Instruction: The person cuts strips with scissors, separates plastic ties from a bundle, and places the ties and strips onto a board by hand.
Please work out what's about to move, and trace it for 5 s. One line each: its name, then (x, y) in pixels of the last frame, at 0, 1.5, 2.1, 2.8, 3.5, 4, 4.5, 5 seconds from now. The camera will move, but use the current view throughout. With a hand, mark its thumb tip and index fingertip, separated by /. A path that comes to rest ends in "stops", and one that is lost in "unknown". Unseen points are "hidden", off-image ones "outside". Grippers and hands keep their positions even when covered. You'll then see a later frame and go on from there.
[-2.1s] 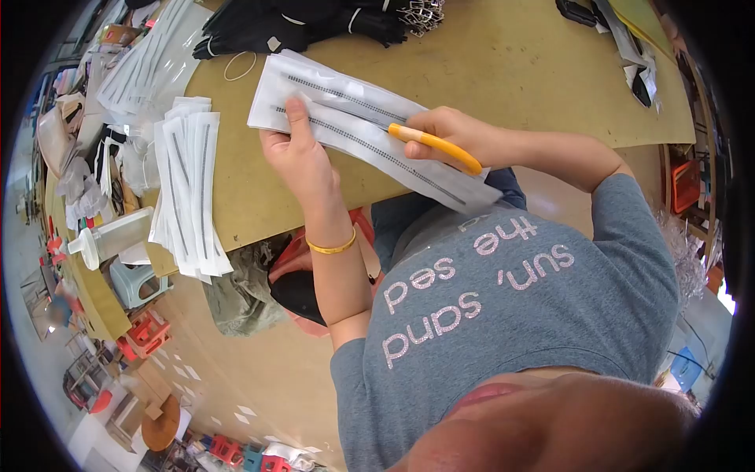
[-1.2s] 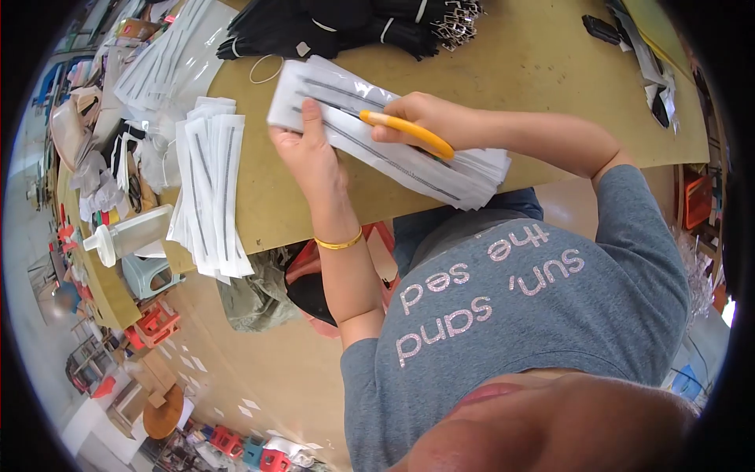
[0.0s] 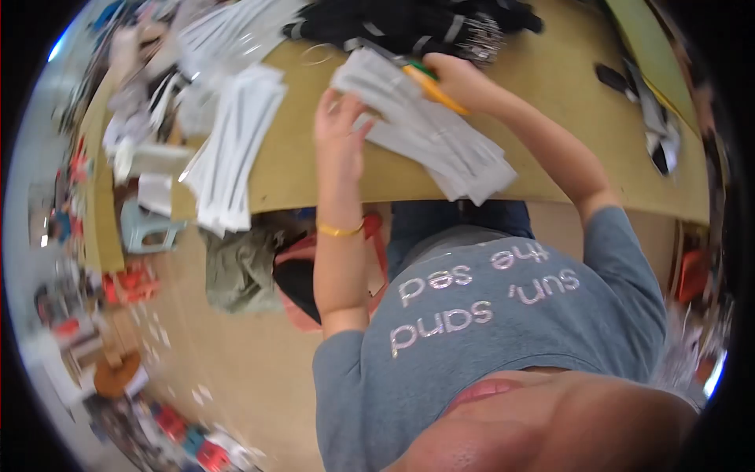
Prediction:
scissors with yellow and green handles: (415, 73) (402, 76) (402, 77) (410, 73) (416, 67) (407, 82) (542, 31) (571, 28)
stack of white strips: (419, 127) (427, 133) (422, 132) (421, 131) (419, 131) (415, 131) (281, 141) (244, 128)
left hand: (346, 95)/(337, 90) (363, 96)/(362, 98) (386, 78)/(370, 76) (395, 73)/(365, 65) (392, 85)/(372, 78) (389, 83)/(367, 72) (257, 96)/(235, 77) (247, 105)/(249, 76)
right hand: (419, 89)/(429, 77) (405, 91)/(418, 76) (398, 96)/(418, 75) (403, 90)/(423, 71) (406, 89)/(424, 69) (401, 99)/(417, 75) (523, 38)/(534, 37) (568, 28)/(580, 28)

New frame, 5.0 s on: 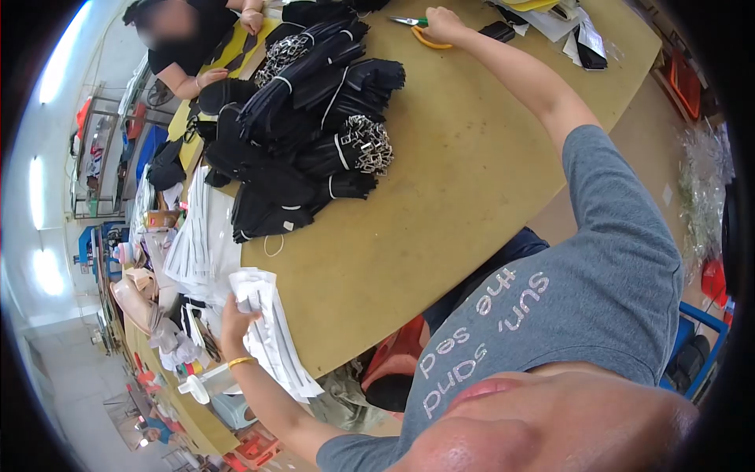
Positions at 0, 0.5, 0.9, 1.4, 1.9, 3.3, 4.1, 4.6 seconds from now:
bundle of black ties: hidden hidden hidden hidden hidden (283, 82) (194, 162) (206, 157)
bundle of black ties: hidden hidden hidden hidden hidden (302, 87) (213, 162) (228, 159)
white rubber band: hidden hidden hidden hidden hidden (237, 153) (182, 232) (188, 216)
left hand: (259, 314)/(243, 291) (324, 437)/(291, 410) (322, 441)/(276, 451) (209, 393)/(192, 375) (235, 418)/(228, 411) (236, 179)/(238, 143) (183, 257)/(178, 215) (186, 243)/(179, 206)
right hand: (424, 30)/(431, 17) (331, 57)/(326, 39) (299, 100)/(273, 76) (287, 100)/(261, 84) (285, 36)/(291, 6) outside outside (322, 82)/(310, 78)

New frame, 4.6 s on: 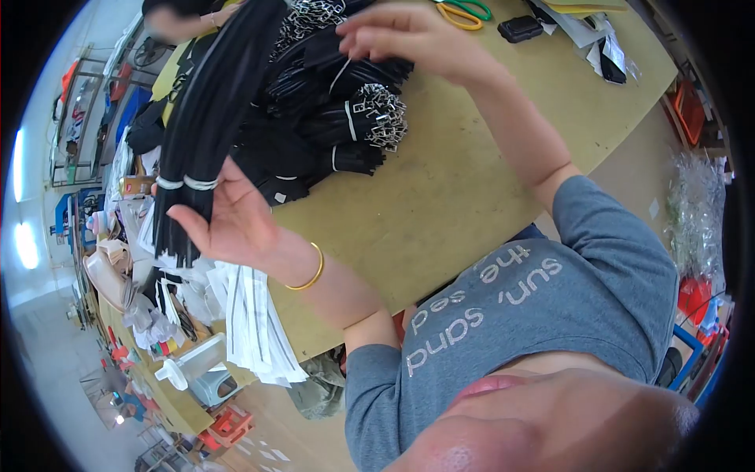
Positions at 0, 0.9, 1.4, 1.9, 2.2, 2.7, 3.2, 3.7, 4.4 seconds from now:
bundle of black ties: (198, 112) (364, 52) (306, 82) (309, 79) (321, 80) (337, 90) (373, 248) (366, 174) (372, 240)
bundle of black ties: (224, 116) (375, 65) (326, 101) (326, 100) (338, 101) (352, 111) (371, 264) (367, 187) (378, 251)
white rubber band: (170, 184) (263, 113) (216, 166) (214, 171) (215, 170) (227, 167) (294, 244) (305, 173) (308, 280)
bundle of black straps with metal buckles: (356, 119) (356, 119) (356, 119) (356, 119) (356, 119) (356, 119) (356, 119) (342, 97) (355, 102)
left hand: (166, 218)/(159, 172) (220, 161)/(242, 110) (216, 219)/(160, 196) (211, 205)/(176, 175) (209, 208)/(177, 172) (191, 233)/(179, 182) (251, 251)/(271, 218) (268, 184)/(280, 160) (284, 299)/(296, 270)
right hand: (358, 37)/(339, 33) (426, 58)/outside (399, 9)/outside (437, 56)/outside (431, 67)/outside (440, 52)/(404, 52) (380, 177)/(362, 139) (358, 133)/(342, 118) (582, 21)/(573, 22)

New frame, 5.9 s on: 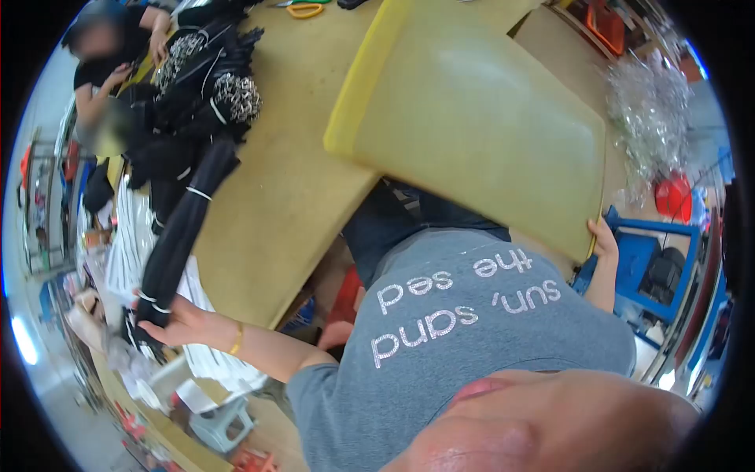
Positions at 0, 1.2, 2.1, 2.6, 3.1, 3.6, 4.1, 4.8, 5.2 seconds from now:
bundle of black ties: (184, 230) (297, 184) (316, 186) (284, 220) (208, 299) (266, 226) (322, 203) (328, 200) (334, 186)
bundle of black ties: (193, 235) (306, 194) (330, 170) (340, 190) (419, 85) (478, 10) stops
yellow-green board: (472, 124) (360, 202) stops
white rubber band: (147, 297) (260, 212) (256, 150) (212, 218) (184, 372) (223, 252) (293, 252) (298, 277) (259, 377)
left hand: (141, 322)/(133, 312) (257, 242)/(274, 235) (294, 168)/(294, 161) (227, 209)/(243, 202) (171, 372)/(176, 349) (225, 253)/(225, 223) (274, 289)/(267, 288) (286, 292)/(285, 290) (256, 370)/(257, 365)
right hand: (588, 217)/(584, 201) (362, 132)/(325, 92) (315, 158)/(297, 184) (317, 183)/(319, 167) (447, 104)/(408, 75) (318, 219)/(275, 191) (332, 240)/(286, 221) (327, 240)/(308, 231) (327, 215)/(315, 201)

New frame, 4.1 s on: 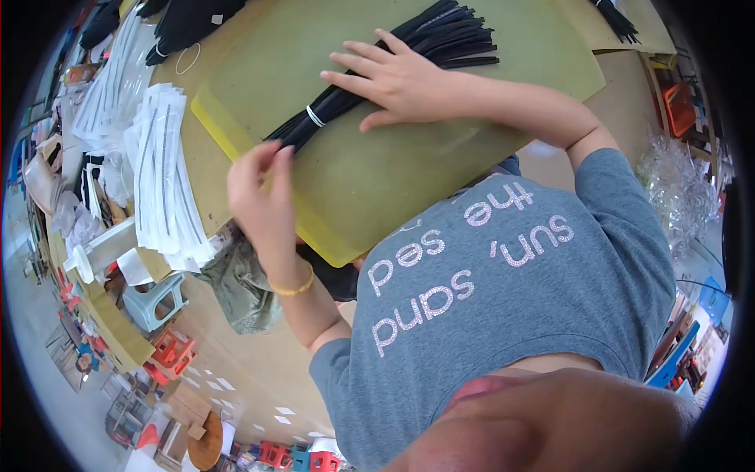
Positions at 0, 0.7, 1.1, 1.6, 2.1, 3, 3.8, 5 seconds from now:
bundle of black ties: (383, 73) (386, 79) (399, 66) (389, 76) (385, 82) (407, 105) stops
single black tie: hidden hidden hidden hidden hidden hidden (365, 87) (342, 58)
white rubber band: (315, 116) (307, 148) (213, 261) (326, 356) (327, 386) hidden hidden hidden
left hand: (276, 151)/(268, 147) (287, 161)/(288, 157) (212, 251)/(215, 245) (335, 357)/(336, 355) (347, 458)/(373, 466) unknown
right hand: (366, 121)/(326, 76) (362, 119)/(346, 99) (374, 92)/(368, 71) (388, 79)/(366, 39) (369, 77)/(362, 64) unknown

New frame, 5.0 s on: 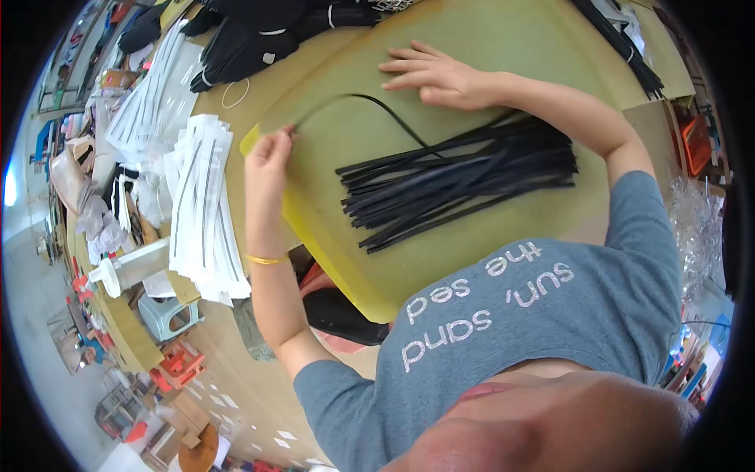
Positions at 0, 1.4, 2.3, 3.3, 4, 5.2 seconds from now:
single black tie: (389, 112) (364, 74) stops
bundle of black straps with metal buckles: hidden outside outside (400, 6) (346, 7) hidden
banded bundle of black straps: (289, 35) (289, 35) (289, 35) (132, 90) (109, 223) (109, 223)
stack of black fabric pieces: (245, 53) (235, 22) (194, 53) (185, 82) hidden hidden
left hand: (273, 130)/(280, 128) (239, 42)/(210, 2) (159, 66)/(143, 74) (115, 151)/(98, 150) (165, 84)/(131, 46) (221, 99)/(210, 83)
right hand: (416, 104)/(386, 81) (411, 65)/(405, 48) (402, 3)/outside (437, 15)/outside (348, 34)/outside (287, 79)/(293, 70)

